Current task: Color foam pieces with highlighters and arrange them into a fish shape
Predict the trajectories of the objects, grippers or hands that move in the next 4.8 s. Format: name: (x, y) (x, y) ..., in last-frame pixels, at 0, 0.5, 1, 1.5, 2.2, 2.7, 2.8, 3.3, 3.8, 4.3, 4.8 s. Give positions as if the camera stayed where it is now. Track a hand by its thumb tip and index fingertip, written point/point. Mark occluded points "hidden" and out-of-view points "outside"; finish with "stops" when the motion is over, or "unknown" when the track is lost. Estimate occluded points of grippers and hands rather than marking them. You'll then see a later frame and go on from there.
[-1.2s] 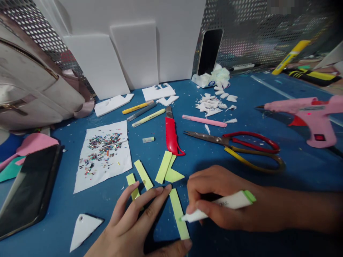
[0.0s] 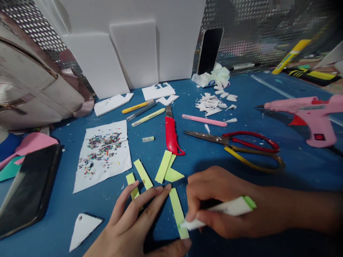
white highlighter with green end: (220, 212) (220, 205) (223, 201) (220, 193) (226, 217) (224, 216) (225, 211) (225, 212) (223, 211) (219, 196) (222, 204)
right hand: (195, 212)/(199, 223) (193, 202)/(201, 217) (195, 197)/(203, 215) (193, 181)/(200, 199) (201, 217)/(210, 235) (198, 218)/(207, 234) (197, 213)/(205, 232) (197, 214)/(205, 234) (195, 213)/(204, 228) (193, 193)/(201, 209) (196, 202)/(200, 215)

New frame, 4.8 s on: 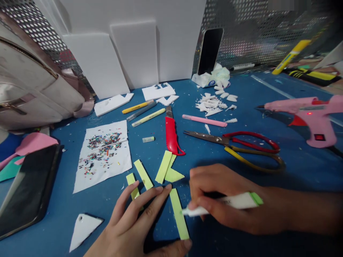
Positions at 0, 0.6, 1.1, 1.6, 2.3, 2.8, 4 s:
white highlighter with green end: (223, 205) (231, 201) (234, 199) (230, 198) (240, 210) (224, 207) (225, 204)
long green foam strip: (179, 213) (183, 212) (184, 218) (183, 217) (187, 224) (185, 231) (183, 229)
green foam strip: (164, 167) (164, 167) (164, 167) (164, 167) (164, 167) (164, 167) (154, 166)
left hand: (171, 238)/(168, 191) (171, 238)/(168, 190) (157, 237)/(161, 233) (166, 248)/(181, 222) outside/(191, 235) (166, 230)/(177, 206) (156, 178)/(164, 129)
right hand: (197, 202)/(201, 215) (201, 195)/(202, 214) (206, 187)/(203, 209) (204, 186)/(204, 206) (212, 202)/(210, 217) (202, 206)/(201, 214) (201, 202)/(202, 214)

